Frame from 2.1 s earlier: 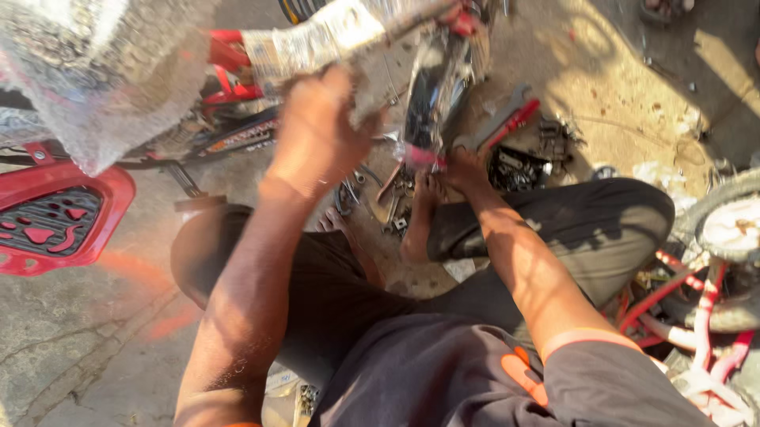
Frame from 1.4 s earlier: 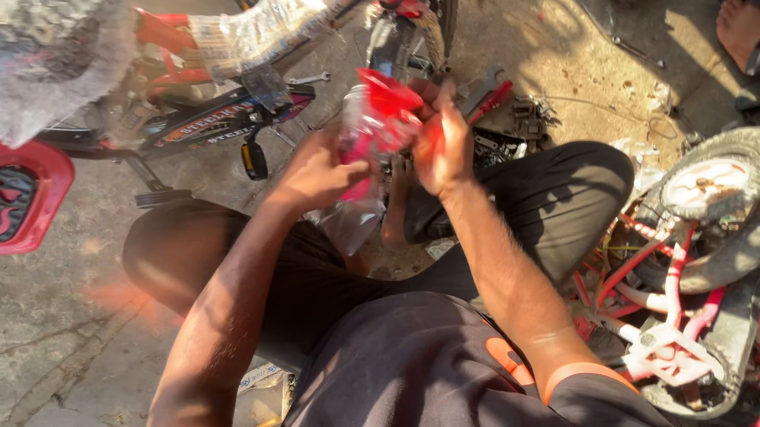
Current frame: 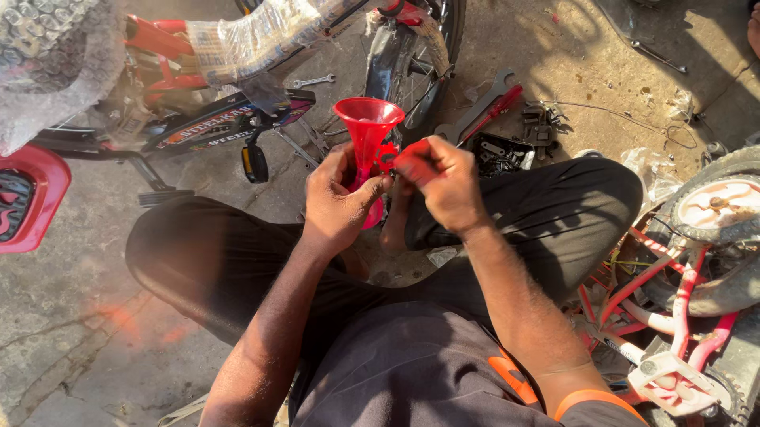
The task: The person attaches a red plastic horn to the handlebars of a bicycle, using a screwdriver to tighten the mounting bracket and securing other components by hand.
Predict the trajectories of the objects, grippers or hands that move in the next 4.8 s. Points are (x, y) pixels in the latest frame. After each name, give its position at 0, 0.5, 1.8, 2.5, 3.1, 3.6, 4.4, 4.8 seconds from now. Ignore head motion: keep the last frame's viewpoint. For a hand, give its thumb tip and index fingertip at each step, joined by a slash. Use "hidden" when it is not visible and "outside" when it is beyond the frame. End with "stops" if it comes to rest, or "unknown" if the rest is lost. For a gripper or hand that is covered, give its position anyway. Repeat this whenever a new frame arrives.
red horn with pink bulb: (368, 148) (268, 146) (276, 179) (270, 189) (278, 189) (279, 185) (285, 184) (286, 182)
red-handled screwdriver: (492, 113) (492, 113) (501, 124) (468, 162) (482, 165) (488, 162) (495, 157) (494, 157)
left hand: (385, 181)/(370, 148) (273, 150)/(271, 128) (284, 176)/(283, 142) (288, 200)/(289, 162) (317, 205)/(304, 168) (319, 203)/(305, 157) (320, 203)/(309, 154) (322, 198)/(310, 153)
right hand: (405, 154)/(405, 156) (651, 43)/(638, 55) (550, 153)/(529, 106) (516, 181)/(486, 139) (545, 169)/(513, 142) (548, 168)/(518, 137) (558, 163)/(527, 133) (556, 165)/(525, 135)

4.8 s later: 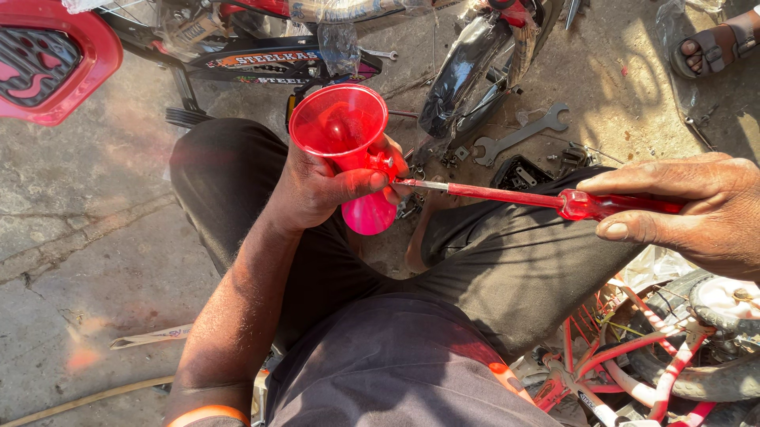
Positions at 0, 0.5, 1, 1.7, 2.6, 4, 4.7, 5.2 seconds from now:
red horn with pink bulb: (350, 152) (359, 156) (355, 162) (353, 158) (349, 161) (399, 171) (414, 187) (320, 113)
red-handled screwdriver: (546, 200) (549, 207) (545, 218) (546, 220) (555, 160) (497, 154) (454, 187) (489, 194)
left hand: (382, 182)/(384, 131) (386, 186)/(389, 136) (385, 192)/(385, 144) (383, 189)/(384, 138) (342, 175)/(377, 134) (403, 184)/(400, 148) (406, 198)/(422, 170) (354, 112)/(341, 74)
right hand: (611, 232)/(590, 191) (599, 235)/(588, 187) (602, 223)/(579, 217) (601, 237)/(577, 204) (593, 210)/(596, 163) (534, 174)/(530, 148) (460, 191)/(452, 183) (389, 153)/(392, 153)

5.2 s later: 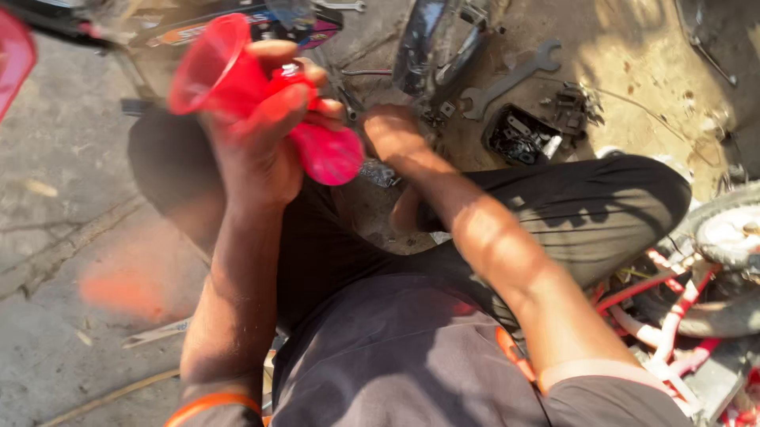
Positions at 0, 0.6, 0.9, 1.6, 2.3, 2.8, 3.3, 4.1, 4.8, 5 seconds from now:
red horn with pink bulb: (261, 101) (280, 132) (284, 140) (285, 143) (311, 137) (334, 140) (336, 145) (340, 154) (336, 169) (341, 166)
red-handled screwdriver: (456, 163) (508, 171) (495, 173) (495, 167) (505, 165) (467, 153) (467, 127) hidden hidden hidden
left hand: (297, 95)/(279, 54) (307, 150)/(314, 113) (315, 156)/(322, 132) (316, 159)/(323, 135) (341, 148)/(347, 130) (362, 149)/(367, 143) (365, 152)/(366, 142) (336, 108)/(353, 129) (354, 136)/(363, 128) (352, 136)/(366, 133)
right hand: (362, 131)/(366, 131) (573, 196)/(575, 154) (559, 193)/(561, 152) (572, 195)/(567, 151) (606, 179)/(564, 149) (510, 170)/(494, 138) (465, 153)/(454, 131) (379, 141)/(374, 145) (412, 138)/(412, 125) (377, 157)/(372, 136)

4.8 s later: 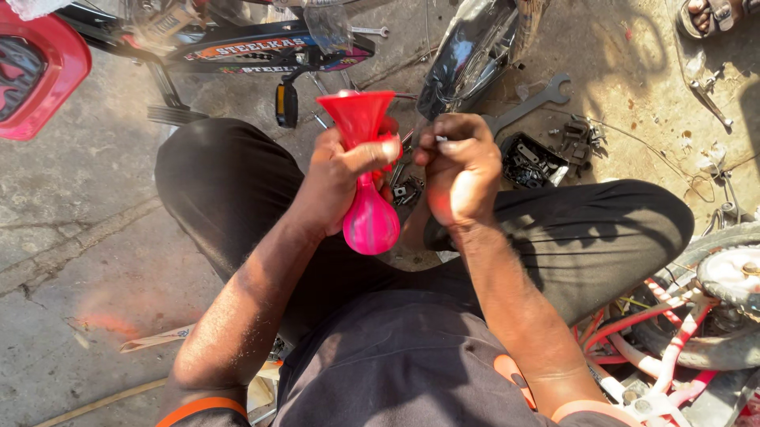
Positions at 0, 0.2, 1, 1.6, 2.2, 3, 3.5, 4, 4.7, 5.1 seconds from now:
red horn with pink bulb: (365, 172) (369, 170) (371, 165) (376, 172) (385, 161) (422, 115) (508, 15) outside outside outside
left hand: (387, 141)/(393, 135) (386, 141)/(396, 140) (378, 120)/(391, 129) (392, 140)/(398, 131) (404, 154)/(408, 131) (450, 115)/(447, 60) (537, 43)/outside outside outside outside
right hand: (440, 147)/(442, 135) (403, 164)/(399, 143) (418, 173)/(405, 171) (410, 175)/(414, 162) (420, 147)/(402, 137) (470, 131)/(442, 143) (526, 43)/(554, 1) outside outside outside

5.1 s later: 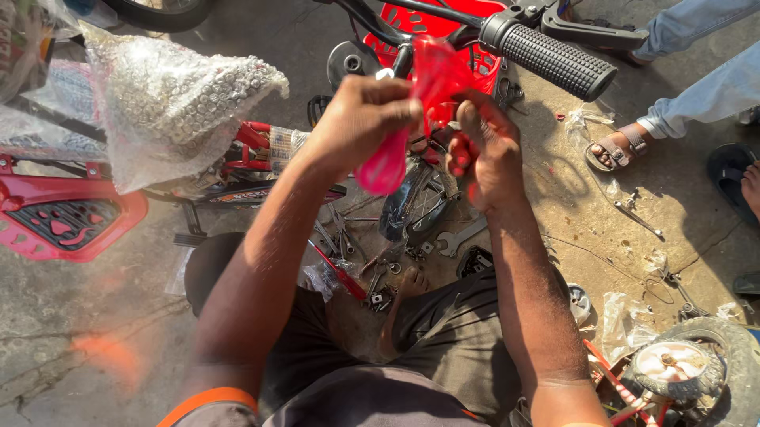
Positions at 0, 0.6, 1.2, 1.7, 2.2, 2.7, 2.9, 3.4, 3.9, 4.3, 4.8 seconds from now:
red horn with pink bulb: (422, 107) (492, 232) (578, 130) (590, 165) (619, 146) (536, 125) (521, 126) (489, 113) (461, 109) (441, 126) (418, 127)
child's bicycle with red basket: (289, 148) (324, 142) (323, 154) (388, 178) (387, 182) (385, 186) (384, 181) (306, 162) (306, 162) (306, 162) (322, 144)
left hand: (419, 107)/(425, 101) (658, 142)/(649, 85) (322, 351)/(302, 345) (390, 137)/(395, 135) (397, 124)/(410, 128) (395, 120)/(403, 110) (394, 107)/(405, 100) (416, 103)/(408, 65) (405, 107)/(392, 64) (382, 161)/(382, 98) (410, 205)/(411, 178)
right hand: (470, 113)/(457, 105) (557, 166)/(562, 147) (639, 101)/(592, 109) (683, 175)/(624, 170) (691, 166)/(654, 163) (580, 144)/(578, 146) (561, 144)/(555, 147) (506, 135)/(508, 146) (481, 128)/(484, 125) (478, 155)/(472, 133) (454, 167)/(453, 138)

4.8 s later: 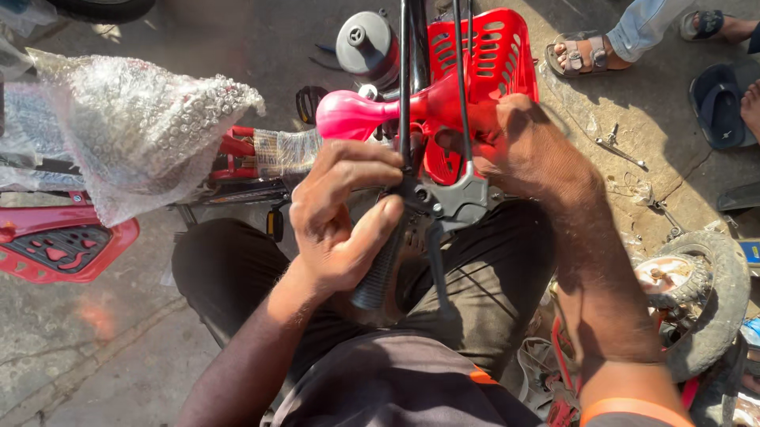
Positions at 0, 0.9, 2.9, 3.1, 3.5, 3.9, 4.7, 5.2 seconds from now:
red horn with pink bulb: (398, 109) (451, 107) hidden hidden (436, 62) (459, 54) (420, 54) (407, 74)
child's bicycle with red basket: (297, 152) (269, 136) hidden hidden (402, 115) (438, 88) (326, 62) (326, 62)
left hand: (402, 205)/(398, 176) (429, 128)/(435, 70) unknown
right hand: (442, 147)/(437, 115) (475, 119)/(463, 101) (470, 206)/(459, 190) (474, 201)/(471, 180) (470, 142)/(463, 137) (448, 157)/(441, 143) (456, 166)/(465, 160) (429, 153)/(428, 148)

